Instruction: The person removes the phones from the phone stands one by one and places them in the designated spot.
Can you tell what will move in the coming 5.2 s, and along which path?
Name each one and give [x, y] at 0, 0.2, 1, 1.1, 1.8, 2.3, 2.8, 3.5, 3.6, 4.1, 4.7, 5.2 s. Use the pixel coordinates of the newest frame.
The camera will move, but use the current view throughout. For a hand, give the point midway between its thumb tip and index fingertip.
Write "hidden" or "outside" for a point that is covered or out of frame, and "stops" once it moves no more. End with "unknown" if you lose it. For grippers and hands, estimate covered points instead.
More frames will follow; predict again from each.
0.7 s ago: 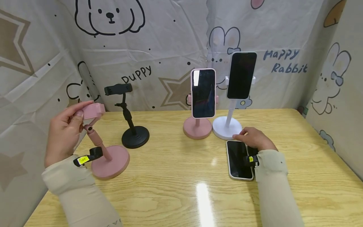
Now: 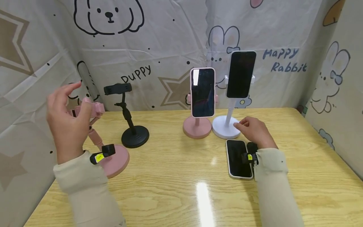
pink phone stand: [197, 122] [197, 122] [197, 122] [197, 122] [198, 123] [197, 130] [193, 136] [194, 161] stops
phone in pink case: [202, 92] [202, 92] [202, 92] [202, 93] [202, 93] [200, 102] [198, 105] [199, 127] [199, 128] stops
left hand: [84, 92] [104, 88] [188, 103] [188, 104] [187, 104] [186, 107] [183, 110] [181, 134] [181, 134] [179, 137] stops
right hand: [231, 124] [228, 113] [209, 103] [208, 104] [208, 105] [209, 107] [206, 111] [207, 134] [204, 133] [189, 125] stops

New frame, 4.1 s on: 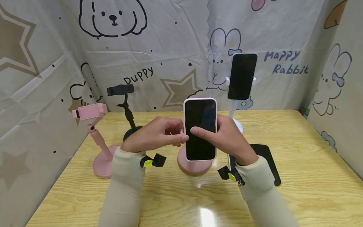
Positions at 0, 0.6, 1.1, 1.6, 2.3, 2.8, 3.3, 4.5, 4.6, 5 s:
pink phone stand: [195, 163] [195, 163] [193, 163] [193, 162] [193, 162] [192, 162] [192, 162] [185, 158] stops
phone in pink case: [201, 129] [200, 130] [202, 131] [202, 129] [202, 130] [203, 131] [204, 131] [204, 137] stops
left hand: [180, 138] [180, 139] [181, 140] [181, 138] [183, 133] [184, 135] stops
right hand: [190, 126] [190, 127] [192, 127] [192, 126] [191, 127] [193, 127] [194, 127] [194, 134] stops

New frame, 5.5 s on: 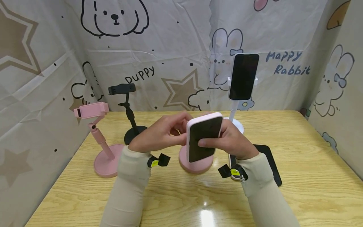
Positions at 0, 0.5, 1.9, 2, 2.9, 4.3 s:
pink phone stand: [193, 164] [194, 162] [196, 147] [196, 147] [181, 134] [164, 127]
phone in pink case: [204, 137] [200, 141] [227, 130] [228, 130] [206, 125] [222, 129]
left hand: [189, 132] [189, 133] [189, 134] [189, 135] [170, 122] [152, 113]
right hand: [193, 135] [192, 141] [214, 128] [214, 128] [196, 121] [211, 124]

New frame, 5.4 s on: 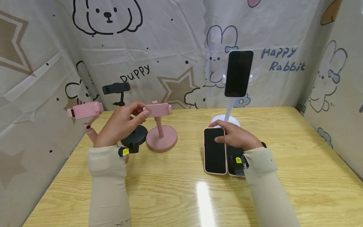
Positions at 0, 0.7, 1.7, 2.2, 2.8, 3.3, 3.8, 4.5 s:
phone in pink case: [215, 151] [217, 155] [217, 161] stops
phone in light blue case: [239, 74] [239, 74] [239, 74] [239, 74] [239, 74] [239, 74] [238, 75] [236, 82]
left hand: [147, 112] [147, 112] [147, 112] [147, 109] [146, 102] [210, 107] [223, 84] [220, 87]
right hand: [208, 133] [204, 141] [203, 148] [206, 136] [232, 102] [239, 93] [240, 89] [241, 89]

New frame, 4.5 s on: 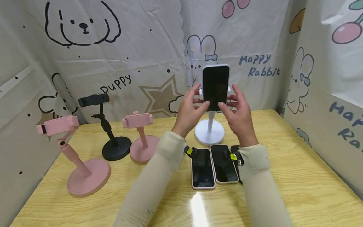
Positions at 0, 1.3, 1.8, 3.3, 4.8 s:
white phone stand: [211, 119] [186, 148] [172, 169] [173, 176] [169, 178]
phone in light blue case: [216, 88] [189, 107] [170, 123] [173, 133] [166, 136]
left hand: [200, 94] [179, 119] [163, 132] [168, 139] [161, 135]
right hand: [221, 94] [196, 118] [177, 133] [176, 139] [169, 141]

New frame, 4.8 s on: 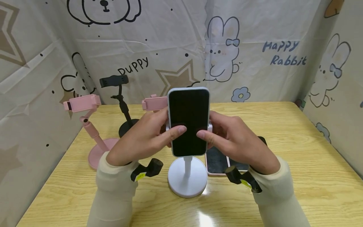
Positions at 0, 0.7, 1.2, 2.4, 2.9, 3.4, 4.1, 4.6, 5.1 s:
left hand: [184, 121] [182, 120] [172, 128] [169, 133] [168, 134] [164, 136] [162, 136] [163, 136] [168, 135]
right hand: [192, 127] [187, 123] [182, 116] [182, 114] [181, 115] [182, 116] [185, 122] [186, 126] [186, 126]

